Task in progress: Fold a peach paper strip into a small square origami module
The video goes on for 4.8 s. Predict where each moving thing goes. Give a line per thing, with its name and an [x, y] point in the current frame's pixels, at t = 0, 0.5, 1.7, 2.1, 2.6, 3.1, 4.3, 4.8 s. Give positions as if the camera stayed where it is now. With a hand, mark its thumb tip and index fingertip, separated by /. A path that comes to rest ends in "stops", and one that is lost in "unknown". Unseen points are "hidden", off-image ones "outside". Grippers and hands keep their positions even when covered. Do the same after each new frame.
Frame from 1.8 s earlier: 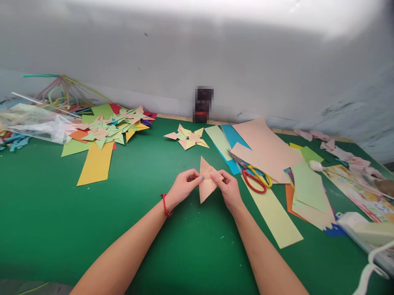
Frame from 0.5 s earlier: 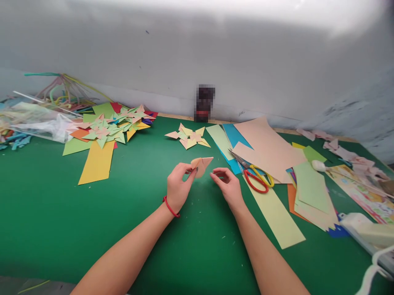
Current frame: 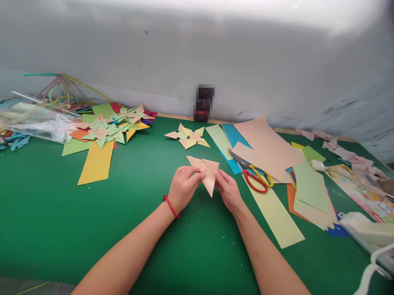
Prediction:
right hand: [216, 173]/[208, 168] [215, 173]/[208, 169] [211, 176]/[209, 173] [211, 176]/[210, 175] [212, 175]/[211, 176] [213, 174]/[210, 173] [212, 175]/[212, 180] [210, 176]/[209, 175]

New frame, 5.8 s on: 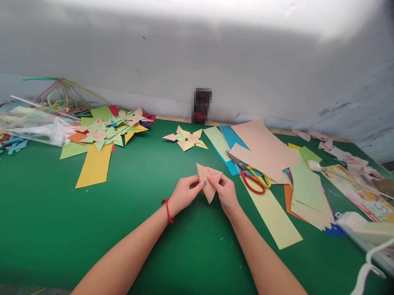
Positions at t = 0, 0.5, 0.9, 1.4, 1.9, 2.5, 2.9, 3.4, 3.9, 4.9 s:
peach folded paper: [209, 179] [212, 182] [211, 186] [209, 185] [207, 187] [206, 181] [200, 169] [208, 173] [208, 176] [205, 179]
left hand: [206, 183]/[207, 188] [203, 180]/[205, 178] [206, 185]/[204, 180] [206, 186]/[202, 185] [202, 178]/[203, 179] [201, 178]/[197, 181] [192, 168]/[191, 172] [201, 175]/[198, 180] [203, 178]/[201, 182] [197, 172]/[193, 183]
right hand: [209, 177]/[208, 174] [211, 177]/[210, 176] [209, 181]/[207, 181] [219, 172]/[209, 181] [204, 181]/[202, 180] [205, 181]/[204, 181] [216, 173]/[214, 169] [206, 178]/[204, 180] [205, 179]/[206, 187] [203, 183]/[206, 191]

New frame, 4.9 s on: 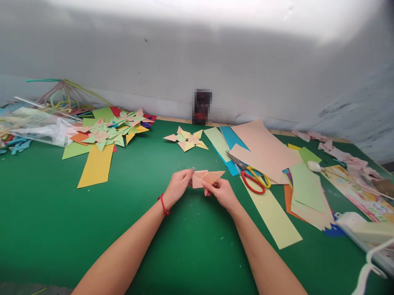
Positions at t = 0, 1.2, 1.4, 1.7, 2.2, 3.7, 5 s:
left hand: [197, 172]/[193, 183] [202, 178]/[201, 185] [198, 174]/[194, 182] [196, 170]/[193, 180] [197, 172]/[199, 178] [198, 174]/[195, 180] [196, 173]/[193, 184]
right hand: [203, 183]/[206, 191] [205, 180]/[206, 186] [204, 182]/[205, 186] [205, 179]/[205, 177] [209, 177]/[210, 171] [204, 181]/[203, 184] [202, 182]/[205, 189]

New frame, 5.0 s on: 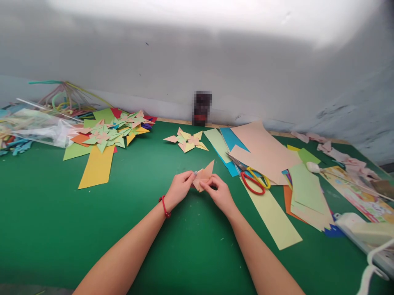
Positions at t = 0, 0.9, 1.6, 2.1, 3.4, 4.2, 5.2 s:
left hand: [197, 173]/[194, 185] [202, 184]/[199, 185] [201, 181]/[200, 181] [200, 175]/[203, 185] [201, 177]/[203, 185] [200, 174]/[200, 181] [197, 171]/[197, 179]
right hand: [203, 183]/[206, 190] [204, 182]/[207, 189] [207, 180]/[205, 183] [206, 181]/[205, 182] [206, 180]/[207, 184] [206, 179]/[207, 182] [210, 177]/[212, 173]

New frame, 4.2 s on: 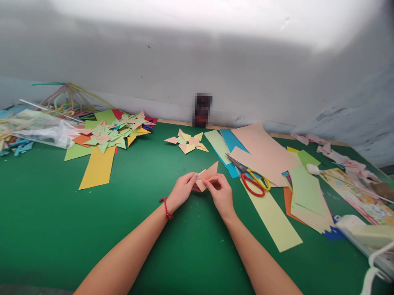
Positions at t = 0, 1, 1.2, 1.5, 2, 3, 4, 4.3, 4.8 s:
left hand: [200, 176]/[201, 182] [198, 173]/[197, 181] [199, 175]/[198, 183] [202, 177]/[204, 180] [204, 182]/[204, 171] [203, 185]/[201, 165] [203, 180]/[202, 168] stops
right hand: [207, 180]/[208, 183] [211, 178]/[213, 175] [208, 179]/[211, 185] [209, 179]/[211, 185] [206, 181]/[206, 183] [206, 181]/[205, 178] [205, 181]/[206, 178] [205, 181]/[205, 189] [206, 180]/[208, 193]

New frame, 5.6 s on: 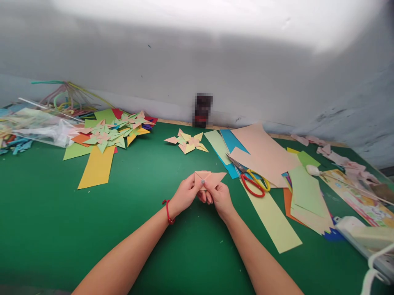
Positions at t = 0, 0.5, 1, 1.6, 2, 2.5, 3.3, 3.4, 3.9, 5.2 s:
left hand: [205, 180]/[209, 178] [205, 180]/[208, 172] [208, 186]/[202, 164] [201, 179]/[201, 165] [202, 179]/[201, 166] [201, 179]/[198, 163] [203, 179]/[200, 185] [201, 178]/[199, 185] [199, 176]/[197, 184] [199, 177]/[202, 175]
right hand: [205, 181]/[208, 200] [205, 181]/[209, 198] [208, 179]/[212, 198] [210, 178]/[208, 190] [207, 180]/[206, 191] [210, 180]/[207, 178] [204, 184]/[203, 192] [203, 185]/[203, 192] [204, 184]/[204, 187] [208, 181]/[206, 179]

